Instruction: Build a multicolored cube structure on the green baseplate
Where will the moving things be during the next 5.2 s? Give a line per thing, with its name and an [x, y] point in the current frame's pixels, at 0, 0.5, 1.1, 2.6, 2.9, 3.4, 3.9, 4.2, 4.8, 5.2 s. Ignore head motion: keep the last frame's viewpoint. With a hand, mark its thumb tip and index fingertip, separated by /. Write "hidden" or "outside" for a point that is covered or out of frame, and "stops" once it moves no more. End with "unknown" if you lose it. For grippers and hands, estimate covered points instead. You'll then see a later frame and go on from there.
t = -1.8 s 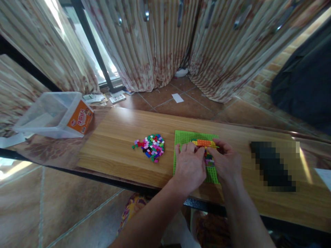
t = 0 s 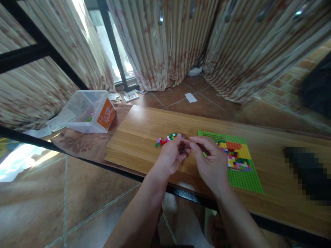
handful of dark green bricks: [182, 147] [164, 141] [164, 141] [165, 142] [176, 148] [160, 139] [163, 140] hidden hidden hidden
left hand: [182, 133]/[187, 142] [163, 128]/[166, 131] [165, 129]/[167, 131] [167, 132]/[169, 133] [174, 134]/[178, 137] [158, 131]/[160, 131] [164, 131]/[165, 131] [183, 132]/[181, 138] [182, 135]/[184, 142] [183, 144]/[183, 150]
right hand: [194, 144]/[188, 141] [181, 159]/[180, 156] [184, 155]/[180, 154] [177, 156]/[175, 157] [182, 147]/[180, 146] [189, 138]/[187, 137] [183, 139]/[183, 140] [185, 139]/[184, 136] [188, 141]/[190, 136] [195, 146]/[192, 148]

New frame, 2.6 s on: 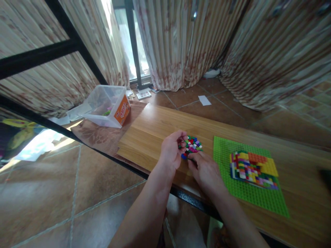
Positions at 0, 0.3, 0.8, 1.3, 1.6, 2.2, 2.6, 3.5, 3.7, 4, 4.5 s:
handful of dark green bricks: [180, 144] [191, 152] [175, 141] [178, 141] hidden hidden hidden hidden hidden [191, 150] [165, 136]
left hand: [183, 133]/[185, 135] [190, 137]/[195, 141] [174, 132]/[176, 133] [180, 132]/[181, 133] [201, 136]/[199, 142] [200, 139]/[202, 147] [198, 148]/[198, 155] [187, 137]/[190, 144] [189, 137]/[191, 144] [191, 135]/[199, 142] [163, 128]/[165, 127]
right hand: [190, 160]/[187, 160] [199, 152]/[196, 150] [205, 143]/[202, 141] [198, 144]/[197, 144] [202, 143]/[201, 141] [206, 146]/[207, 141] [211, 152]/[206, 154] [203, 150]/[200, 154] [205, 149]/[202, 152] [201, 143]/[197, 143] [196, 137]/[192, 136]

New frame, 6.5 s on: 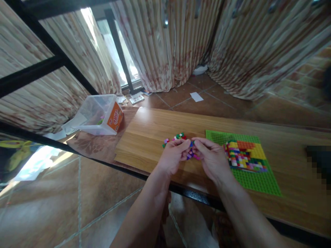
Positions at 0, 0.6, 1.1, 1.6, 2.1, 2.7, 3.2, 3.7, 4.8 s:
left hand: [195, 140]/[189, 148] [182, 140]/[181, 147] [171, 134]/[174, 140] [170, 133]/[173, 138] [172, 132]/[174, 139] [174, 134]/[178, 140] [169, 133]/[171, 135] [171, 133]/[173, 135] [167, 133]/[170, 134]
right hand: [193, 142]/[192, 140] [187, 144]/[186, 142] [189, 150]/[180, 148] [188, 147]/[185, 146] [187, 151]/[184, 155] [192, 138]/[188, 137] [189, 138]/[187, 139] [191, 140]/[189, 141] [180, 134]/[177, 134]

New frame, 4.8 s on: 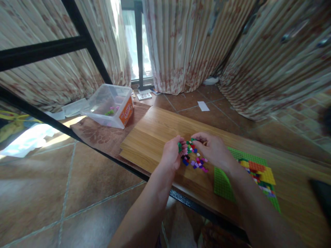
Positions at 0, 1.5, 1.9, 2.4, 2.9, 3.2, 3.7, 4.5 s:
handful of dark green bricks: [180, 147] [178, 147] [180, 147] hidden hidden hidden hidden [174, 145]
left hand: [179, 137]/[183, 140] [177, 137]/[181, 139] [181, 137]/[184, 141] [202, 149]/[198, 156] [194, 149]/[195, 157] [200, 150]/[198, 158] [195, 152]/[195, 161] [176, 133]/[178, 138]
right hand: [193, 142]/[189, 141] [197, 142]/[193, 142] [196, 145]/[194, 146] [203, 152]/[198, 152] [200, 154]/[198, 148] [200, 153]/[197, 154] [205, 156]/[204, 153] [196, 154]/[193, 155]

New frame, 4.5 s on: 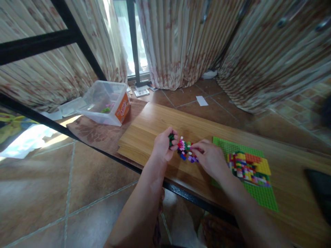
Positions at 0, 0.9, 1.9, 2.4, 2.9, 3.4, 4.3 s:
handful of dark green bricks: [171, 140] hidden [173, 139] [173, 139] [174, 139] [191, 149] [187, 140]
left hand: [173, 128]/[175, 133] [199, 138]/[193, 148] [176, 127]/[177, 132] [176, 129]/[178, 133] [177, 129]/[178, 134] [198, 133]/[200, 143] [197, 136]/[198, 140]
right hand: [194, 149]/[191, 150] [198, 145]/[195, 146] [182, 142]/[183, 143] [185, 140]/[183, 142] [185, 141]/[184, 140] [200, 137]/[200, 134] [198, 138]/[198, 136]

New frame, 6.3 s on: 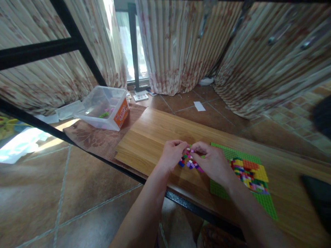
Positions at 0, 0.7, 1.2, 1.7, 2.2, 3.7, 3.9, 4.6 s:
handful of dark green bricks: hidden hidden [166, 141] [173, 145] [150, 140] [155, 141] [157, 140] [222, 167]
left hand: [188, 144]/[189, 150] [178, 136]/[180, 140] [167, 131]/[171, 134] [170, 136]/[177, 136] [146, 132]/[149, 130] [154, 132]/[154, 131] [156, 132]/[158, 131] [223, 158]/[228, 160]
right hand: [192, 153]/[190, 154] [186, 151]/[183, 152] [191, 153]/[188, 154] [178, 146]/[173, 142] [170, 153]/[166, 153] [170, 152]/[169, 151] [176, 152]/[174, 153] [266, 179]/[260, 175]

